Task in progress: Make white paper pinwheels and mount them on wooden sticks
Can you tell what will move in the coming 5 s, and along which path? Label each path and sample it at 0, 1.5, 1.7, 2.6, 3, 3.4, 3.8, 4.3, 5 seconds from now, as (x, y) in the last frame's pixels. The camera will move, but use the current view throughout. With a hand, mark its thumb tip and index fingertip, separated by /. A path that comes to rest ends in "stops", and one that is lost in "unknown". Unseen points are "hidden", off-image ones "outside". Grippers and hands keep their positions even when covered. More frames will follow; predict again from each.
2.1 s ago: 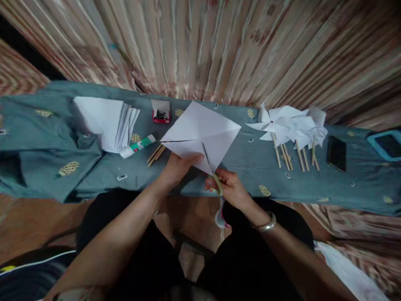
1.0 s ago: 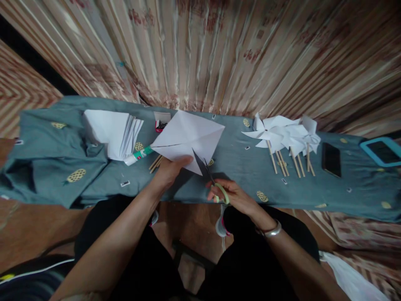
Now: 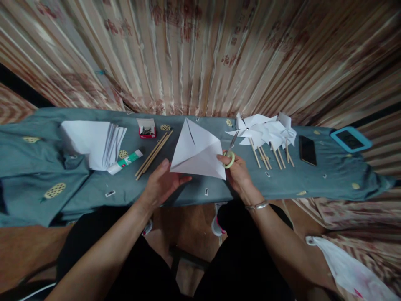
white square paper with diagonal slits: (196, 152) (170, 145) (170, 145) (170, 145) (169, 146) (169, 146) (174, 148) (176, 150) (179, 152)
scissors with light green handles: (231, 150) (198, 185) stops
left hand: (172, 158)/(185, 159) (175, 157)/(166, 143) (176, 158)/(166, 144) (175, 158)/(164, 144) (174, 159)/(165, 145) (175, 159)/(165, 144) (178, 161)/(166, 146) (181, 163)/(172, 150) (183, 166)/(174, 152)
right hand: (216, 156)/(221, 155) (196, 194)/(193, 194) (196, 194)/(193, 195) (195, 196)/(193, 196) stops

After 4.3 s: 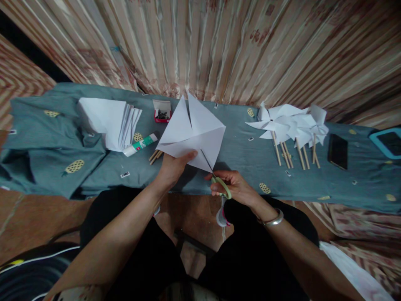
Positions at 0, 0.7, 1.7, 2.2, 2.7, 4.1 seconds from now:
white square paper with diagonal slits: (193, 136) (196, 138) (199, 141) (199, 141) (199, 142) (211, 169)
scissors with light green handles: (214, 176) (215, 175) (217, 174) (217, 175) (217, 175) (242, 153)
left hand: (197, 151)/(188, 135) (199, 154)/(190, 138) (202, 156)/(193, 141) (203, 157)/(196, 144) (203, 157)/(197, 145) unknown
right hand: (209, 188)/(207, 183) (208, 187)/(208, 184) (208, 184)/(208, 184) (207, 186)/(210, 185) (207, 186)/(210, 185) (231, 165)/(233, 159)

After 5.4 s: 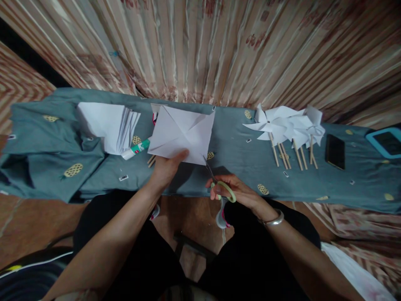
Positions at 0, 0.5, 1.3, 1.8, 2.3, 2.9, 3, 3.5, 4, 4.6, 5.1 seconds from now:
white square paper with diagonal slits: (184, 135) (188, 139) (188, 138) (191, 141) (191, 141) (194, 145) (194, 145) (196, 147) (199, 149) (200, 149) (195, 149)
left hand: (189, 149)/(182, 138) (192, 154)/(184, 143) (191, 154)/(183, 141) (195, 157)/(187, 144) (195, 157)/(187, 144) (198, 160)/(191, 149) (198, 160)/(192, 149) (200, 162)/(191, 146) (202, 164)/(194, 150) (202, 164)/(195, 152) (199, 161)/(193, 148)

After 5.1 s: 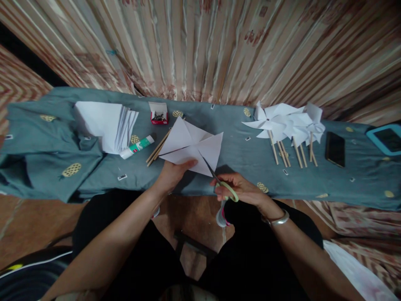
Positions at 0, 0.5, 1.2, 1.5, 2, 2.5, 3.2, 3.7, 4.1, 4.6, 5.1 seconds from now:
white square paper with diagonal slits: (194, 147) (196, 147) (205, 152) stops
scissors with light green handles: (217, 180) (246, 163) (243, 157) stops
green and white glue stick: (137, 146) (137, 146) (137, 146) (137, 146) (137, 147) (205, 168) (222, 151) (229, 142) (218, 143) (216, 144) (214, 144)
white glue stick cap: (124, 154) (124, 154) (124, 154) (124, 154) (125, 155) (190, 174) (146, 140) (150, 139) stops
left hand: (197, 160)/(191, 147) (202, 159)/(196, 144) (205, 158)/(197, 144) (187, 155)/(180, 136) (132, 155)/(131, 147) (199, 177)/(201, 172) (149, 142)/(150, 136) (185, 159)/(193, 152) (206, 175)/(209, 159) stops
right hand: (212, 192)/(213, 191) (242, 169)/(248, 160) (244, 162)/(251, 154) (238, 155)/(239, 150) (219, 158)/(216, 154) (200, 174)/(196, 163) (224, 145)/(215, 149) (225, 141)/(224, 144) (208, 147)/(210, 145) (207, 149)/(209, 145) (205, 149)/(207, 145)

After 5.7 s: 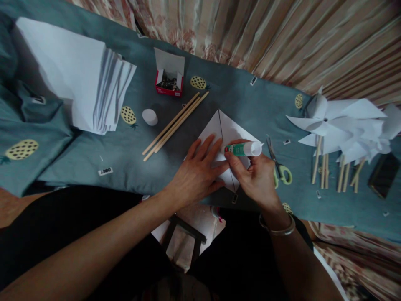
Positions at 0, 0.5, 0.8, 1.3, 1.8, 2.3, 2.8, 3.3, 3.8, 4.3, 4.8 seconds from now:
green and white glue stick: (243, 150) (244, 152) (245, 153) (245, 155) (245, 157) (250, 153) (251, 151) (251, 148) (245, 148) (242, 151) (278, 147)
right hand: (228, 154)/(228, 147) (228, 157)/(229, 150) (229, 158)/(230, 150) (229, 160)/(230, 151) (230, 162)/(230, 152) (236, 157)/(235, 151) (237, 154)/(236, 150) (235, 150)/(235, 147) (230, 149)/(229, 146) (228, 153)/(228, 148) (282, 144)/(270, 145)

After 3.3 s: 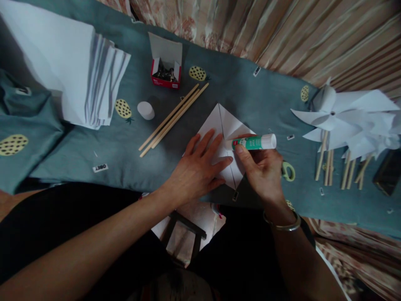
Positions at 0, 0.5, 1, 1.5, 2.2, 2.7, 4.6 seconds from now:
green and white glue stick: (253, 143) (247, 143) (244, 146) (282, 142) (275, 150) (262, 162) (146, 124)
white glue stick cap: (146, 110) (146, 110) (146, 110) (146, 110) (146, 110) (170, 131) (123, 132)
right hand: (236, 145)/(236, 142) (231, 144)/(229, 142) (228, 149)/(228, 143) (286, 138)/(273, 140) (287, 144)/(265, 142) (275, 167)/(263, 154) (249, 183)/(238, 167)

